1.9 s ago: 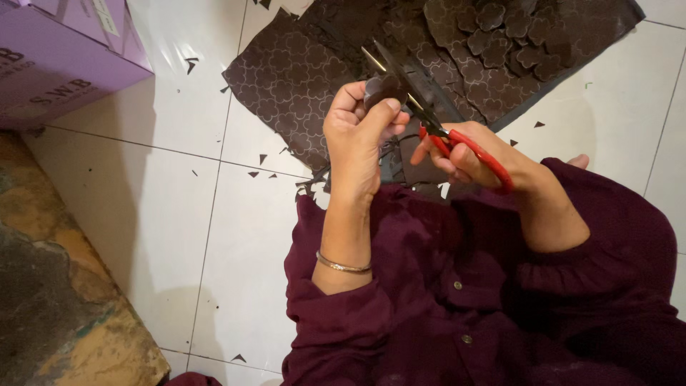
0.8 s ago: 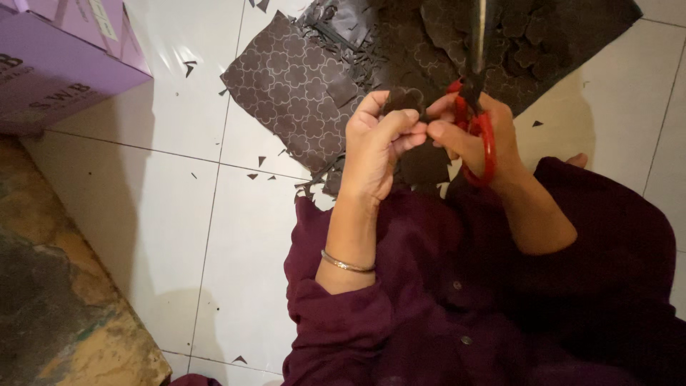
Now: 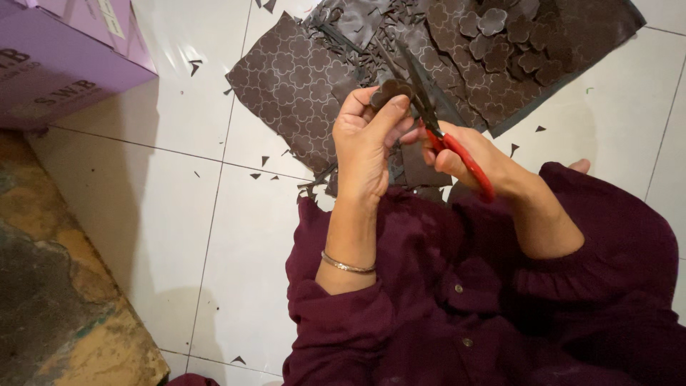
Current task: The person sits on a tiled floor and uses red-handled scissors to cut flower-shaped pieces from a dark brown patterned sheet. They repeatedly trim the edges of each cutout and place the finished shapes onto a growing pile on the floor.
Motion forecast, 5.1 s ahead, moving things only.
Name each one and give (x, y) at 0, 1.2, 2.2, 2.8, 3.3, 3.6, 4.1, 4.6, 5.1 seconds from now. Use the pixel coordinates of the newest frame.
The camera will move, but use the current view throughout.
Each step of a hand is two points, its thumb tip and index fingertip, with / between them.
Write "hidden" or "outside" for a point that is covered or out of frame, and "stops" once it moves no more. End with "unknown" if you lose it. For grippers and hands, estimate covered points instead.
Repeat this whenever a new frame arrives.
red-handled scissors: (434, 129) (438, 132) (434, 131) (434, 129) (492, 82) (489, 81) (600, 82) (569, 84) (516, 93)
dark brown flower cutout: (392, 94) (389, 96) (393, 91) (393, 91) (430, 107) (441, 108) hidden hidden hidden
small dark brown scrap: hidden hidden hidden hidden hidden hidden hidden (380, 110) (398, 102)
left hand: (398, 100)/(387, 92) (398, 104)/(386, 95) (402, 100)/(390, 97) (401, 104)/(391, 96) (413, 109)/(418, 100) (411, 114)/(406, 108) (405, 132)/(397, 111) (385, 131)/(389, 117) (395, 112)/(399, 94)
right hand: (434, 156)/(411, 143) (462, 148)/(444, 175) (449, 155)/(414, 151) (455, 143)/(429, 169) (456, 105)/(439, 111) (460, 100)/(461, 101) (600, 52)/(593, 48) (556, 59)/(555, 50) (495, 64)/(488, 63)

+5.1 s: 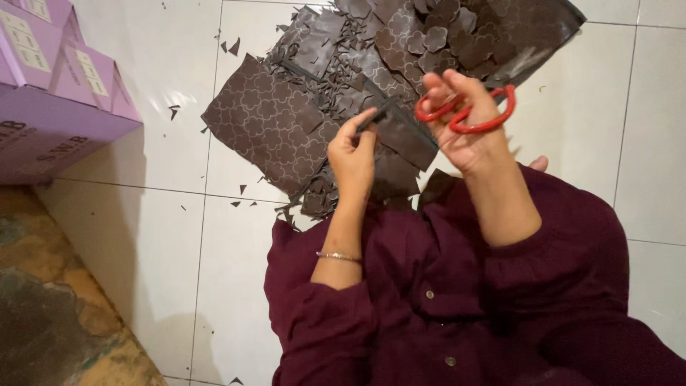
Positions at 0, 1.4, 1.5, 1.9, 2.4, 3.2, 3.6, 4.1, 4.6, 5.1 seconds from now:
red-handled scissors: (479, 99) (517, 74) (526, 67) (532, 64) (528, 62) (527, 60) (530, 59) (529, 57) (517, 61) (485, 61)
dark brown flower-patterned sheet: (266, 123) (266, 123) (266, 123) (266, 123) (266, 123) (269, 124) (269, 119) (310, 119) (321, 123) (335, 120)
left hand: (371, 129)/(372, 112) (339, 130)/(347, 110) (347, 133)/(350, 104) (388, 153)/(378, 121) (344, 135)/(321, 105) (348, 144)/(314, 110) (305, 132)/(281, 96) (356, 152)/(352, 108) (319, 142)/(272, 124) (317, 119)/(301, 109)
right hand: (454, 75)/(449, 73) (455, 96)/(460, 72) (465, 87)/(473, 65) (477, 78)/(484, 56) (474, 75)/(482, 56) (472, 73)/(483, 55) (476, 72)/(486, 52) (476, 69)/(486, 51) (463, 75)/(473, 57) (436, 87)/(434, 73)

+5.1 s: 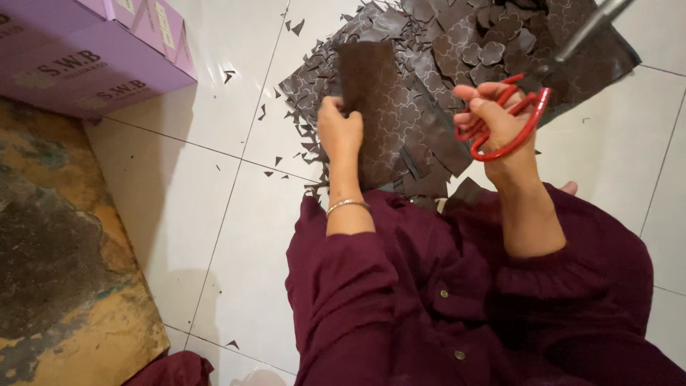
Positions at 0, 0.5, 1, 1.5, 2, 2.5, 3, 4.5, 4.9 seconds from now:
red-handled scissors: (534, 84) (536, 75) (536, 82) (482, 100) (450, 124) (483, 106) (595, 97) (520, 118) (489, 132)
dark brown flower-patterned sheet: (377, 113) (442, 109) (432, 148) (400, 129) (319, 64) (363, 83) (473, 84) (432, 146) (326, 70)
left hand: (354, 112)/(341, 100) (379, 126)/(376, 123) (409, 207)/(416, 121) (345, 154)/(360, 108) (318, 104)/(298, 89) (367, 109)/(364, 90) (400, 142)/(396, 112) (407, 145)/(407, 133) (334, 101)/(326, 81)
right hand: (480, 100)/(481, 87) (481, 96)/(483, 77) (480, 105)/(485, 91) (441, 121)/(445, 108) (435, 151)/(424, 139) (449, 127)/(444, 121) (530, 95)/(536, 81) (479, 127)/(495, 101) (473, 155)/(472, 139)

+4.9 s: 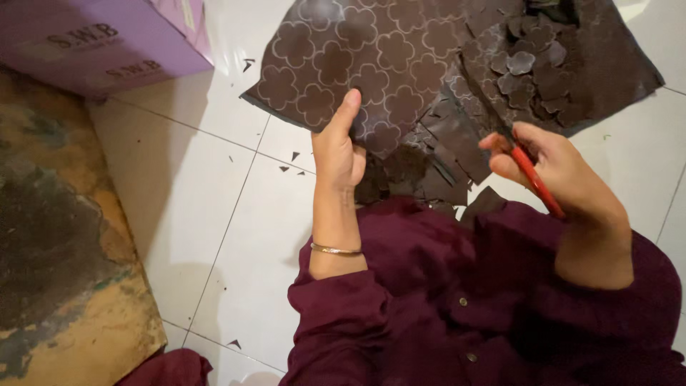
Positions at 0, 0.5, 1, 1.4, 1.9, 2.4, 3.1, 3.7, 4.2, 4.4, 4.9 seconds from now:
red-handled scissors: (508, 142) (477, 169) (466, 175) (465, 177) (467, 178) (469, 175) stops
dark brown flower-patterned sheet: (359, 64) (347, 75) (375, 91) (370, 90) (369, 90) (368, 91) (376, 91) (384, 92) stops
left hand: (355, 98)/(347, 77) (378, 117)/(361, 86) (402, 143)/(400, 110) (399, 146)/(391, 105) (399, 146)/(393, 110) (400, 144)/(394, 113) (407, 144)/(399, 111) (415, 146)/(407, 113) (414, 149)/(407, 112) (418, 148)/(412, 117) (414, 150)/(404, 103)
right hand: (492, 163)/(489, 147) (466, 193)/(457, 181) (466, 201)/(447, 195) (470, 201)/(460, 204) (476, 200)/(475, 205) (481, 200)/(478, 210) (487, 195)/(468, 213) (467, 192)/(462, 205) (473, 191)/(459, 202) (470, 192)/(457, 199) (480, 194)/(481, 205)

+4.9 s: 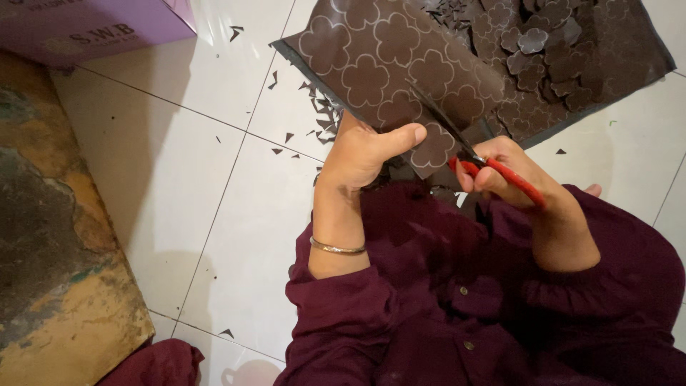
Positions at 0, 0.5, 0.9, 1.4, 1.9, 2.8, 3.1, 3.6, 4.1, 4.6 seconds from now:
red-handled scissors: (475, 160) (475, 163) (475, 165) (473, 163) (470, 163) (471, 162) (469, 162) (467, 164) (467, 162) (455, 156)
dark brown flower-patterned sheet: (391, 71) (401, 76) (401, 77) (407, 80) (413, 81) (428, 84) (430, 85) (433, 88) (439, 91) (431, 105)
left hand: (417, 133)/(407, 81) (422, 142)/(417, 95) (424, 144)/(420, 94) (427, 145)/(421, 97) (431, 147)/(427, 107) (435, 157)/(436, 108) (434, 161)/(440, 121) (434, 169)/(438, 125) (437, 173)/(441, 120) (407, 126)/(417, 78)
right hand: (484, 180)/(481, 190) (493, 181)/(467, 194) (497, 182)/(463, 198) (492, 179)/(464, 201) (472, 174)/(452, 189) (490, 178)/(453, 177) (486, 182)/(457, 183) (488, 182)/(469, 198) (485, 183)/(464, 199) (475, 179)/(449, 176)

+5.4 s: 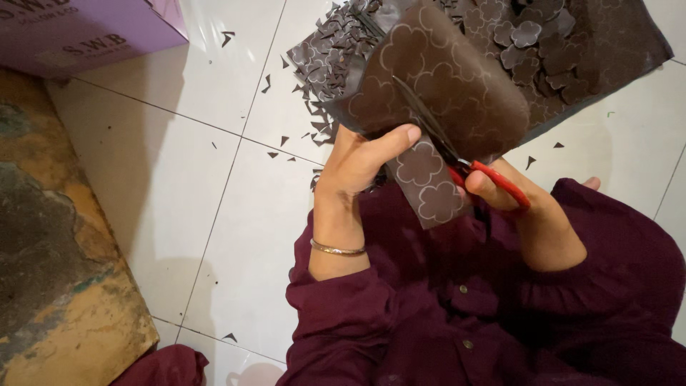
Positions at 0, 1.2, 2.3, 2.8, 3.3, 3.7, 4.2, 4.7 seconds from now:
red-handled scissors: (459, 163) (464, 167) (502, 157) (479, 161) (468, 155) stops
dark brown flower-patterned sheet: (434, 102) (439, 114) (390, 90) (420, 107) (427, 111) stops
left hand: (410, 135)/(407, 86) (409, 138)/(420, 82) (389, 88)/(381, 70) (407, 119)/(406, 76) (420, 130)/(405, 34) (420, 127)/(410, 38) (419, 129)/(410, 39) (418, 131)/(418, 43)
right hand: (477, 180)/(464, 194) (491, 183)/(453, 155) (509, 167)/(489, 168) (484, 186)/(475, 196) (473, 172)/(455, 182) (475, 171)/(459, 181) (476, 171)/(458, 180) (479, 171)/(467, 181)

